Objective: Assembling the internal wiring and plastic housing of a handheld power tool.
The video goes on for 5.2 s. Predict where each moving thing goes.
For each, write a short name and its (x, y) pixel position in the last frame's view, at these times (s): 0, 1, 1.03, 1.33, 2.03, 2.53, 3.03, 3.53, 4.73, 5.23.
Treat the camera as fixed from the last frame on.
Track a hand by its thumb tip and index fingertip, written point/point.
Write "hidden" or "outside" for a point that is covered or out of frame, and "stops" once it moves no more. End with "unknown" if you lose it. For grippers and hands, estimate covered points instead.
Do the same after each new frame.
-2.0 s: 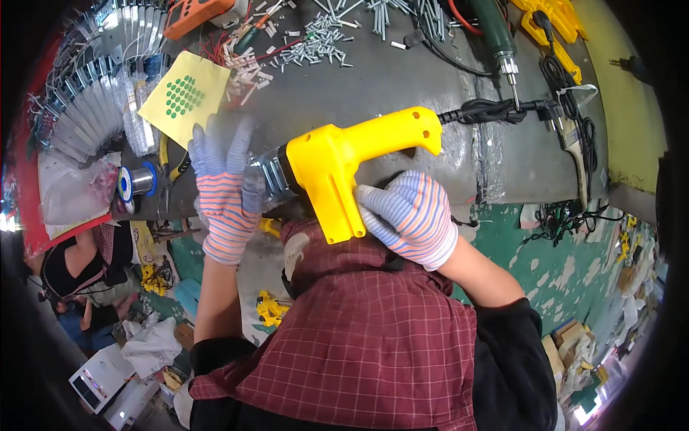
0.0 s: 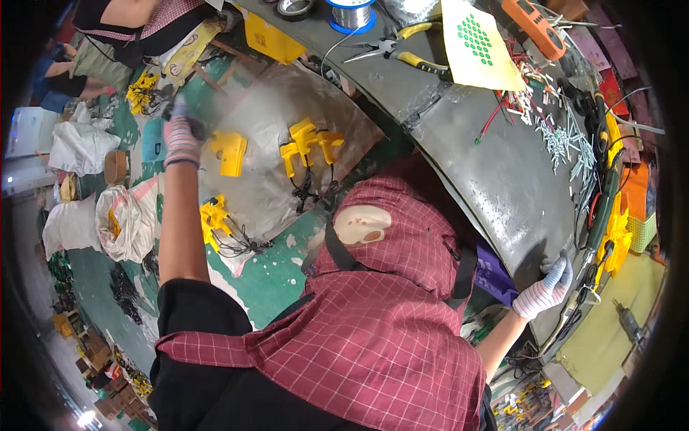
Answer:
bubble-wrapped metal heating plate: hidden outside outside (454, 45) (493, 218) (480, 195) (497, 195) (497, 197) (491, 177) (488, 174)
black plastic collar ring: hidden hidden hidden hidden hidden hidden (539, 260) (542, 260) (535, 235) (529, 234)
left hand: (175, 96)/(177, 111) outside outside outside (468, 231)/(505, 215) (508, 267)/(520, 253) (518, 254)/(531, 248) (520, 262)/(529, 257) (502, 250)/(540, 217) (497, 249)/(532, 213)
right hand: (562, 260)/(563, 251) (545, 255)/(547, 247) (544, 254)/(547, 246) (538, 253)/(545, 246) (586, 236)/(587, 226) (602, 150)/(608, 146) (533, 281)/(536, 272) (534, 281)/(540, 274) (514, 254)/(527, 242) (540, 259)/(543, 247)

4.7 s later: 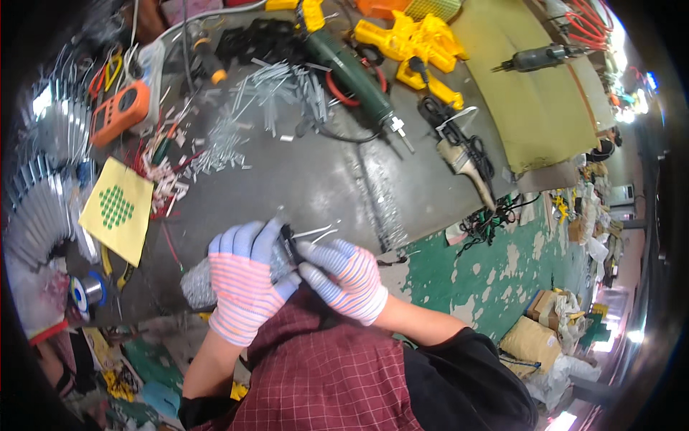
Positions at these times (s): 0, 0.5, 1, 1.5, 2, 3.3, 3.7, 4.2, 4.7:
bubble-wrapped metal heating plate: (207, 280) (207, 275) (207, 275) (254, 268) stops
yellow plastic housing half: hidden (448, 25) (452, 35) (192, 168) (171, 227) (161, 267) (149, 299) (144, 328) (141, 366)
left hand: (298, 275)/(279, 221) (298, 275)/(275, 225) (308, 276)/(281, 225) (230, 260)/(240, 208) (211, 279)/(180, 249) (238, 265)/(211, 237) (223, 256)/(187, 239) (209, 272)/(176, 267) (181, 311)/(160, 308)
right hand: (305, 270)/(301, 246) (342, 223)/(335, 208) (454, 46)/(458, 45) (280, 242)/(262, 220) (282, 105)/(280, 92) (281, 194)/(268, 159) (320, 128)/(300, 107) (225, 155)/(223, 148) (183, 213)/(153, 211)

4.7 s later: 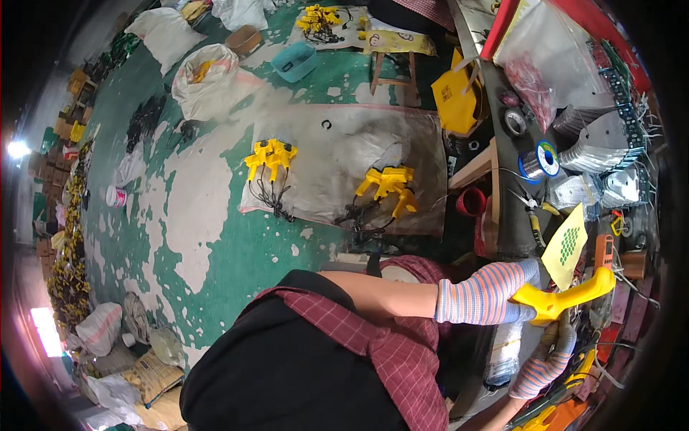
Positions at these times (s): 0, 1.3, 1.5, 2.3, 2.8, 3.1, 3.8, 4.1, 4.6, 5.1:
bubble-wrapped metal heating plate: (504, 349) (504, 349) (518, 325) (507, 313) (505, 312) (506, 309) (509, 314) (509, 313) (505, 309) (508, 307)
black plastic collar ring: hidden hidden (498, 377) (490, 371) (485, 367) stops
yellow plastic housing half: (549, 304) (536, 402) (497, 413) (488, 387) stops
green electric screwdriver: (541, 407) (541, 407) (541, 407) (541, 407) (548, 395) outside outside outside stops
left hand: (526, 318)/(528, 288) (524, 402)/(564, 376) (482, 390)/(526, 376) (471, 379)/(506, 374) (471, 374)/(506, 375) stops
right hand: (554, 331)/(568, 316) (501, 423)/(523, 421) (480, 426)/(495, 425) (461, 381)/(492, 399) (531, 398)/(545, 405) outside outside outside outside outside

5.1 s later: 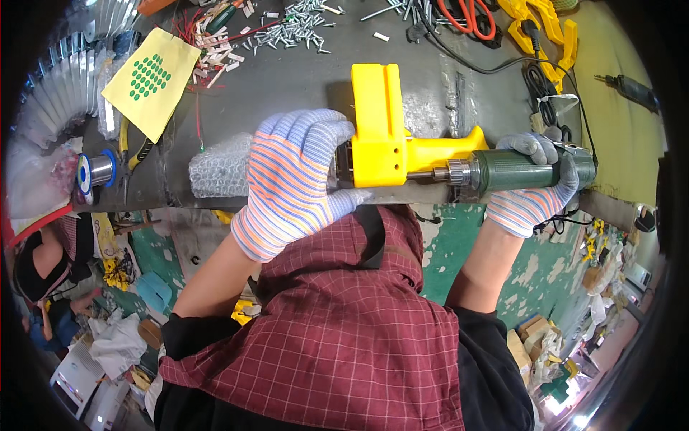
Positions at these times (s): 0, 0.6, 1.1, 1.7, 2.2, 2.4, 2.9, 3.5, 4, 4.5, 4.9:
bubble-wrapped metal heating plate: (229, 168) (230, 167) (227, 166) (227, 167) (226, 167) (226, 167) (216, 171) (216, 170) (215, 174) stops
black plastic collar ring: (346, 164) (341, 164) (343, 163) (343, 161) (337, 161) (334, 159) (334, 154) hidden hidden (335, 152) (334, 157)
green electric screwdriver: (519, 170) (525, 144) (516, 136) (518, 131) (513, 122) (510, 118) (520, 155) (498, 83) (477, 38) stops
gray pneumatic screwdriver: (635, 92) (635, 92) (635, 92) (635, 92) (635, 92) (635, 92) (635, 92) (635, 92) hidden (633, 164) (515, 169)
left hand: (353, 191)/(349, 132) (357, 195)/(345, 131) (356, 192)/(344, 127) (356, 190)/(346, 122) (365, 195)/(348, 88) (360, 197)/(343, 96) (336, 193)/(328, 121) (336, 192)/(317, 124) (335, 194)/(314, 131) (341, 187)/(322, 120) (336, 191)/(319, 124)
right hand: (573, 166)/(560, 134) (579, 147)/(563, 117) (570, 132)/(556, 112) (567, 121)/(554, 103) (562, 109)/(549, 97) (559, 96)/(542, 84) (582, 144)/(561, 112) (459, 33)/(476, 12) unknown

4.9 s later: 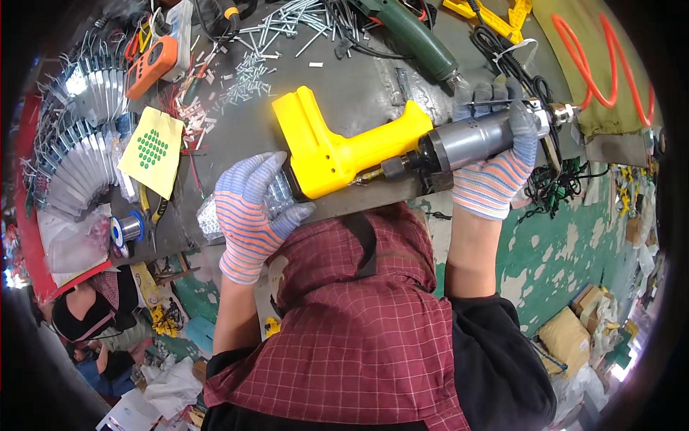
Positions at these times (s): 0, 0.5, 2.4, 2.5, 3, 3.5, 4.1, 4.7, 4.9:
yellow sheet of green dot stickers: (152, 151) (152, 151) (152, 151) (152, 151) (152, 151) (152, 151) (82, 174) (107, 155) (121, 143)
bubble-wrapped metal heating plate: (212, 217) (211, 215) (249, 197) (243, 195) stops
black plastic collar ring: (294, 181) (292, 179) (278, 168) (262, 169) stops
yellow plastic housing half: (325, 164) (320, 161) (302, 159) (297, 161) (296, 149) (316, 157) (289, 164) stops
left hand: (313, 208)/(281, 156) (316, 207)/(280, 155) (264, 169)/(270, 158) (237, 163)/(228, 143) (337, 211)/(340, 198) (209, 158)/(186, 141) (104, 180)/(97, 176) (134, 163)/(122, 161) (137, 164)/(128, 164)

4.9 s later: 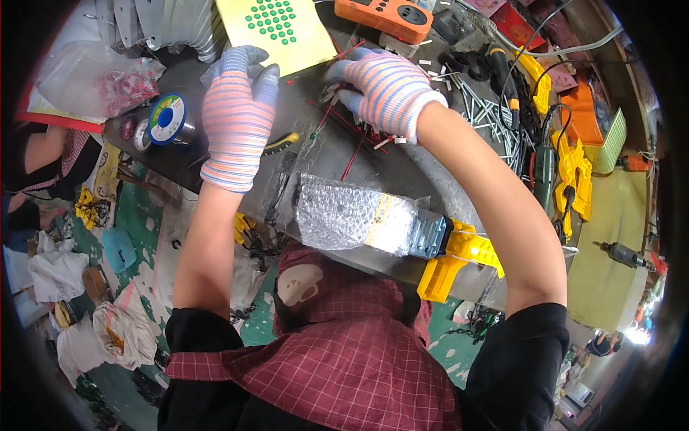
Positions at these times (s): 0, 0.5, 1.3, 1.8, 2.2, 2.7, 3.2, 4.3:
yellow sheet of green dot stickers: (274, 30) (295, 43) stops
bubble-wrapped metal heating plate: (368, 220) (368, 220) (368, 220) (368, 220) (368, 220) (368, 220) (368, 220) (342, 210)
green indicator light with wires: hidden (332, 87) (499, 228) (467, 247) (463, 238) (470, 236) (481, 237) (481, 237)
red indicator light with wires: hidden hidden hidden hidden (439, 183) (441, 179) (449, 304) (463, 252)
left hand: (273, 72)/(261, 60) (291, 102)/(282, 86) (368, 117)/(348, 104) (330, 143)/(315, 133) (401, 200)/(402, 189) (403, 200)/(405, 190) (431, 312)/(443, 303) (430, 262)/(445, 239)
right hand: (351, 92)/(340, 77) (350, 96)/(342, 80) (509, 243)/(509, 233) (483, 257)/(486, 247) (476, 250)/(481, 244) (466, 239)/(470, 239) (454, 308)/(458, 293) (474, 262)/(477, 258)

